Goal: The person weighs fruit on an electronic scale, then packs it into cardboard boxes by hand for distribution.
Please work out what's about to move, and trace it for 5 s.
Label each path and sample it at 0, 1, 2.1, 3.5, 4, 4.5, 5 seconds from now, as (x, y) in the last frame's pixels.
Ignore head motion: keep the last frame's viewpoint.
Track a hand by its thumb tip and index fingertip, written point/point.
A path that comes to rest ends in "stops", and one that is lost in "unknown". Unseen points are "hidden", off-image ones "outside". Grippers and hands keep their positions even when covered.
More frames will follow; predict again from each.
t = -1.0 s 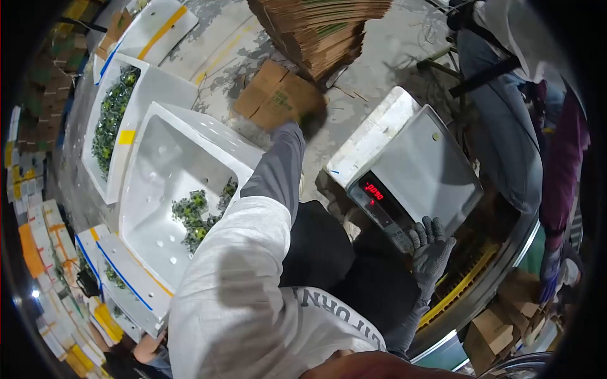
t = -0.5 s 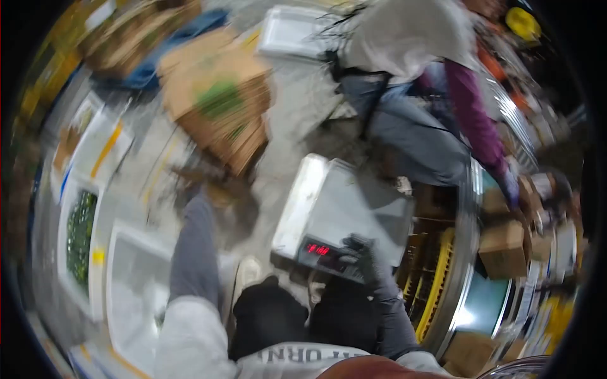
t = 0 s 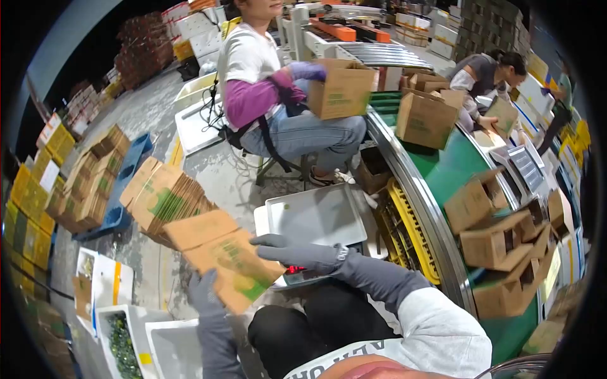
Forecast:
brown cardboard box with green print: (226, 258) (309, 220) (315, 238) (152, 322) (199, 367) (211, 362) (196, 365)
bunch of plastic-wrapped green citrus: outside outside outside outside outside (251, 371) (218, 377)
left hand: (209, 270)/(210, 262) (280, 186)/(269, 169) (291, 180)/(297, 179) (244, 346)/(236, 335) outside (232, 374)/(230, 374) outside
right hand: (261, 247)/(257, 240) (319, 209)/(319, 203) (303, 193)/(314, 182) (141, 325)/(126, 290) (194, 366)/(174, 350) (195, 353)/(205, 351) (177, 344)/(183, 346)

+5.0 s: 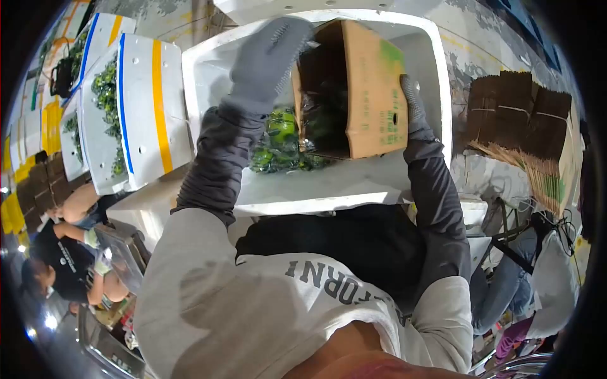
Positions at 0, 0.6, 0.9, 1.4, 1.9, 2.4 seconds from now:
brown cardboard box with green print: (353, 90) (501, 297) (453, 325) (450, 297) (464, 317) (465, 298)
bunch of plastic-wrapped green citrus: (324, 116) (493, 299) (460, 327) (448, 296) (465, 325) (464, 317)
plastic-wrapped green citrus fruit: hidden (291, 110) (330, 87) (491, 345) (464, 304) (469, 289)
left hand: (300, 39)/(305, 25) (327, 117)/(324, 94) (341, 92)/(338, 84) (482, 350)/(501, 355) (470, 317)/(487, 310) (477, 281)/(487, 289)
right hand: (404, 80)/(389, 76) (489, 269)/(491, 253) (459, 297)/(462, 284) (449, 307)/(457, 300) (443, 322)/(452, 303) (460, 329)/(464, 327)

